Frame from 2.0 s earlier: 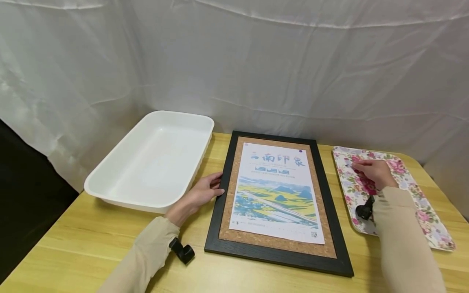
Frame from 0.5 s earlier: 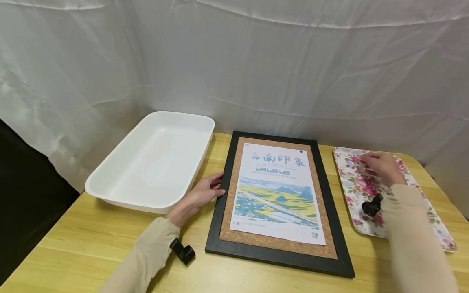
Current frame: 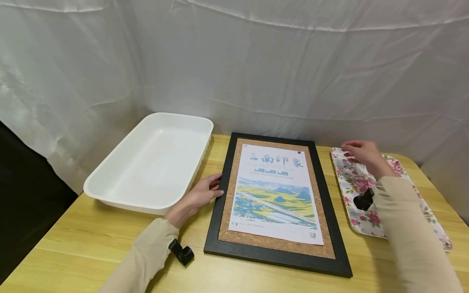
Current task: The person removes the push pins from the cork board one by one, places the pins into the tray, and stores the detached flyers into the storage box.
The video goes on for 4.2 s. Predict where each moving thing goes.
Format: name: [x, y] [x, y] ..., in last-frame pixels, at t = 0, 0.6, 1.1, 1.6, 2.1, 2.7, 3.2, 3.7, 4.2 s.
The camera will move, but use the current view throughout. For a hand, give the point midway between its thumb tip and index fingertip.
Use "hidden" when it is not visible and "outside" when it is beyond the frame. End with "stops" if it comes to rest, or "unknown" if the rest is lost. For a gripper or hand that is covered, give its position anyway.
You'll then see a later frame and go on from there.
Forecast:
right hand: [342, 145] [311, 143] [306, 146] [305, 148] [301, 151] stops

